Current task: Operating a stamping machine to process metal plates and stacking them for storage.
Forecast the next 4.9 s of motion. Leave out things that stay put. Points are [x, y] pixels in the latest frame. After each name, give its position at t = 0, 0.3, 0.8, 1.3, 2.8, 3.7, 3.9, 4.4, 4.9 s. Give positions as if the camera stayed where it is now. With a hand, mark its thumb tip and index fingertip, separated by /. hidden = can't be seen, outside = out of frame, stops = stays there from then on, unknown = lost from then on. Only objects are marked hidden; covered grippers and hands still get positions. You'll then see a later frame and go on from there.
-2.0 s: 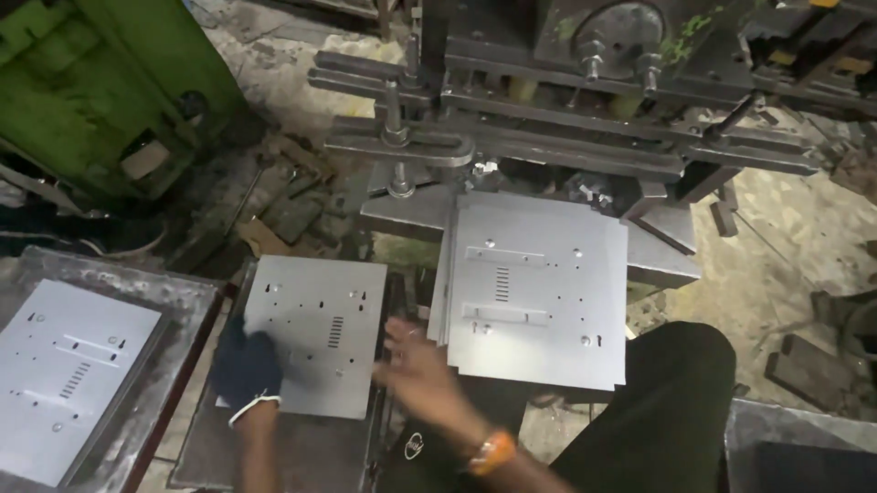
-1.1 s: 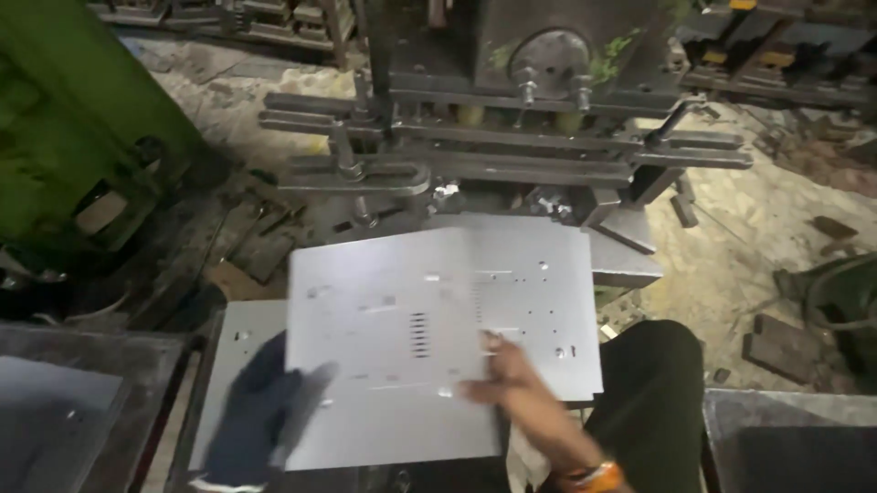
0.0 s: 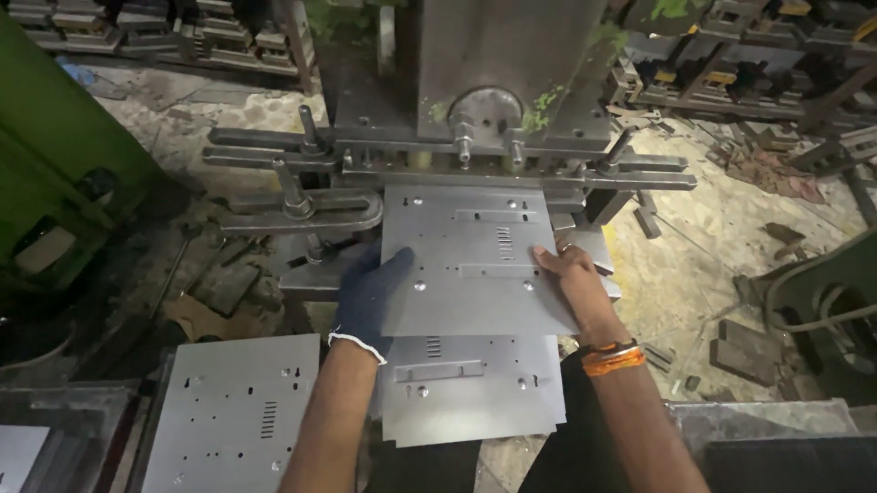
perforated metal plate: [473, 260] [477, 258] [470, 384] [489, 295] [475, 361] stops
perforated metal plate: [236, 418] [236, 418] [236, 418] [236, 418] [236, 418] [226, 396] [232, 404] [465, 333] [470, 258]
left hand: [407, 257]/[411, 244] [405, 256]/[402, 230] [380, 311]/[412, 304] [401, 328]/[417, 292] [298, 303]/[308, 294] outside/[14, 367] [107, 407]/[120, 385] [402, 350]/[408, 317] [404, 244]/[404, 237]
right hand: [537, 247]/[544, 268] [527, 243]/[545, 233] [455, 317]/[458, 255] [555, 278]/[555, 268] [496, 300]/[502, 278] [233, 456]/[259, 427] [258, 429]/[262, 397] [539, 334]/[538, 352] [535, 255]/[534, 258]

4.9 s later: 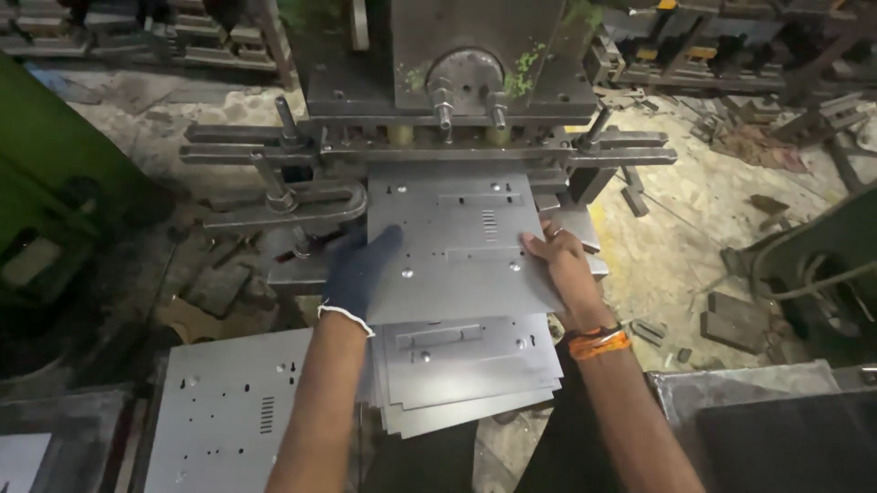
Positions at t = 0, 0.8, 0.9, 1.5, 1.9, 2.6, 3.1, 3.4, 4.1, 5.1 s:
perforated metal plate: [462, 244] [458, 244] [457, 243] [452, 346] [480, 284] [460, 246] [460, 249] [453, 304] stops
perforated metal plate: [233, 414] [233, 414] [233, 414] [233, 414] [233, 414] [233, 414] [233, 414] [233, 414] [220, 431] [459, 277]
left hand: [396, 235]/[396, 227] [393, 230]/[395, 220] [392, 231]/[393, 220] [416, 314]/[435, 285] [420, 282]/[431, 256] [377, 210]/[385, 203] [378, 259]/[373, 249] [318, 310]/[310, 298] [192, 373]/[180, 372] [399, 283]/[396, 265]
right hand: [527, 238]/[527, 241] [521, 236]/[517, 237] [518, 233]/[529, 228] [441, 292]/[433, 216] [545, 256]/[564, 230] [524, 228]/[521, 231] [529, 235]/[528, 226] [493, 276]/[508, 238] [253, 474]/[270, 446] [529, 262]/[524, 248]

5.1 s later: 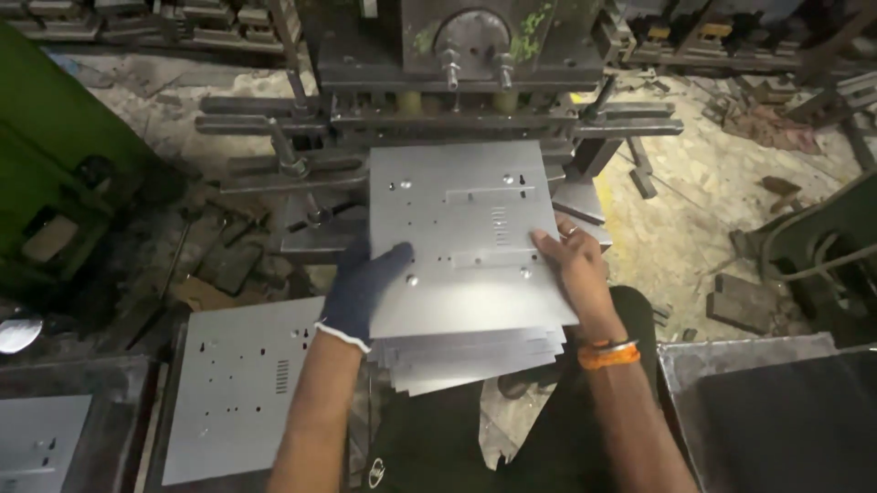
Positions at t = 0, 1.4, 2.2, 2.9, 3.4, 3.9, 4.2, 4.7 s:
perforated metal plate: [466, 240] [468, 207] [482, 246] [471, 193] [467, 194] [459, 279] stops
left hand: [407, 252]/[403, 236] [403, 199]/[395, 179] [430, 262]/[436, 246] [406, 181]/[403, 174] [400, 184]/[399, 178] [282, 265]/[269, 257] [220, 336]/[196, 357] [213, 347]/[212, 339]
right hand: [535, 232]/[529, 220] [514, 199]/[538, 185] [521, 245]/[546, 198] [533, 179]/[532, 194] [524, 183]/[522, 186] [394, 279]/[381, 250] [300, 368]/[329, 340] [271, 356]/[289, 332]

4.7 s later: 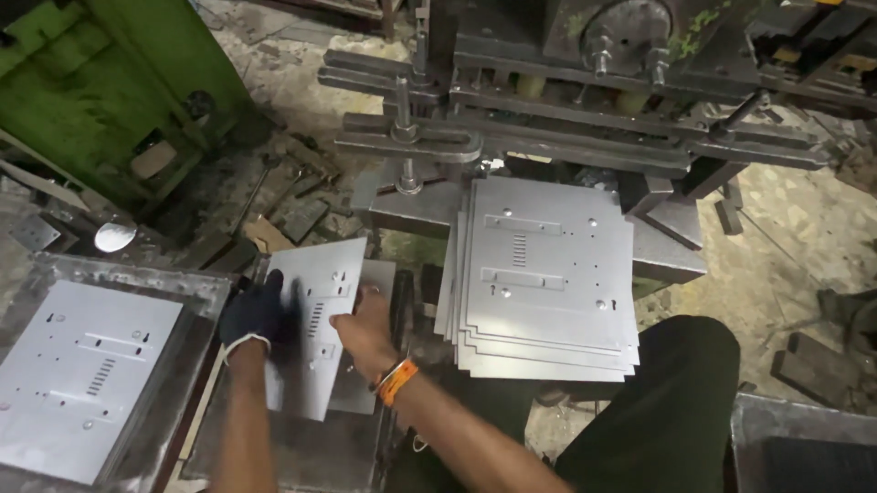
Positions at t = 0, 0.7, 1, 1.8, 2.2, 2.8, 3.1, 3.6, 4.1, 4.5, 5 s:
perforated metal plate: [310, 323] [578, 201] [572, 191] [574, 201] [558, 295] [592, 210] [588, 199] [581, 193] [563, 275] stops
perforated metal plate: [373, 288] [373, 288] [373, 288] [373, 288] [373, 288] [373, 288] [373, 288] [373, 288] [373, 288] [300, 335] [297, 331]
left hand: [273, 293]/[272, 286] [509, 194]/[511, 193] [504, 171]/[504, 171] [491, 169]/[501, 179] [451, 228]/[479, 234] [472, 252]/[495, 213] [471, 225]/[481, 216] [453, 204]/[476, 187] [291, 263]/[287, 255] [281, 285]/[256, 294] [260, 294]/[259, 302]
right hand: [334, 315]/[352, 294] [652, 199]/[637, 191] [640, 183]/[628, 183] [615, 180]/[645, 179] [528, 252]/[538, 182] [646, 226]/[640, 213] [653, 200]/[644, 203] [644, 198]/[635, 202] [600, 230]/[617, 208] [339, 330]/[345, 321] [339, 317]/[338, 297]

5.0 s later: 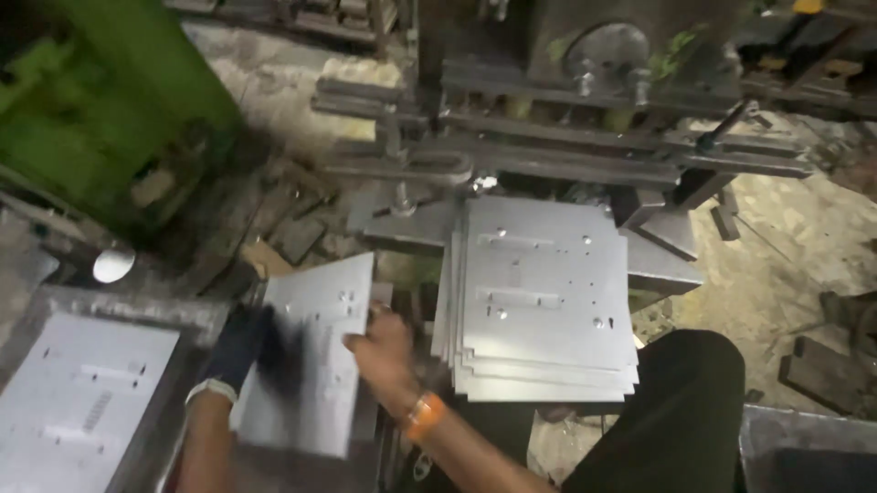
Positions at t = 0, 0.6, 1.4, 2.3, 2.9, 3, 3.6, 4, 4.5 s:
perforated metal plate: [304, 356] [566, 222] [564, 217] [574, 303] [583, 224] [576, 217] [566, 217] [564, 249] [565, 288]
perforated metal plate: hidden [337, 336] [337, 336] [337, 336] [337, 336] [337, 336] [337, 336] [337, 336] [329, 356]
left hand: [266, 315]/[264, 323] [510, 213]/[510, 208] [501, 194]/[503, 188] [485, 253]/[510, 254] [521, 197]/[526, 192] [514, 192]/[501, 169] [395, 232]/[389, 225] [339, 260]/[328, 252] [257, 334]/[243, 344]
right hand: [345, 339]/[344, 318] [640, 215]/[628, 203] [631, 198]/[638, 215] [528, 282]/[536, 209] [647, 214]/[643, 208] [639, 207]/[634, 221] [637, 210]/[636, 198] [634, 247]/[625, 237] [380, 394]/[390, 354]

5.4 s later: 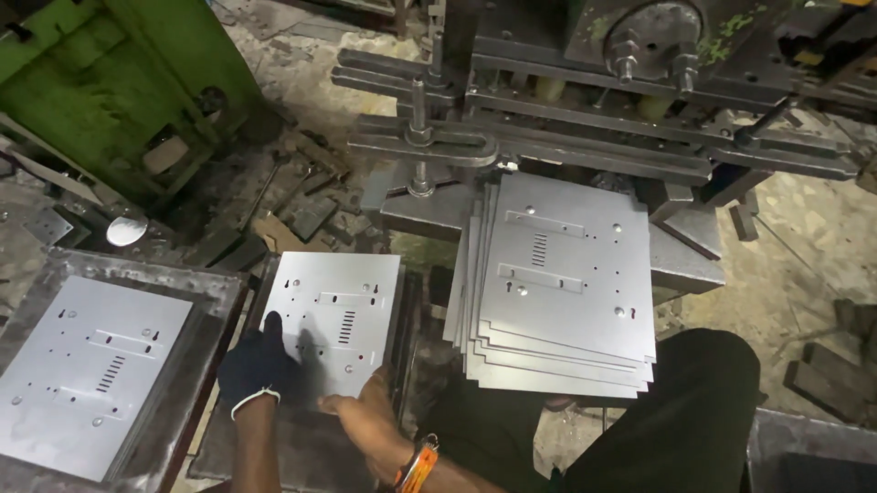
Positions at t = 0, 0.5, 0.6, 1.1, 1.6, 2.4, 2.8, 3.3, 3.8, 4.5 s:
perforated metal plate: [326, 329] [318, 324] [325, 327] [601, 256] [591, 207] [592, 213] [565, 316] [615, 229] [597, 211] [586, 212]
left hand: [281, 335]/[267, 326] [263, 320]/[259, 336] [259, 325]/[254, 327] [533, 258]/[530, 223] [527, 182]/[527, 174] [523, 188]/[524, 178] [534, 252]/[541, 231] [557, 222]/[562, 207] [489, 180]/[499, 178] [329, 270]/[278, 274]
right hand: [325, 402]/[332, 378] [337, 378]/[352, 351] [362, 384]/[379, 352] [678, 261]/[673, 243] [657, 199]/[663, 206] [658, 197]/[674, 194] [575, 248]/[572, 184] [697, 229]/[697, 230] [670, 201]/[662, 224] [663, 201]/[659, 218]

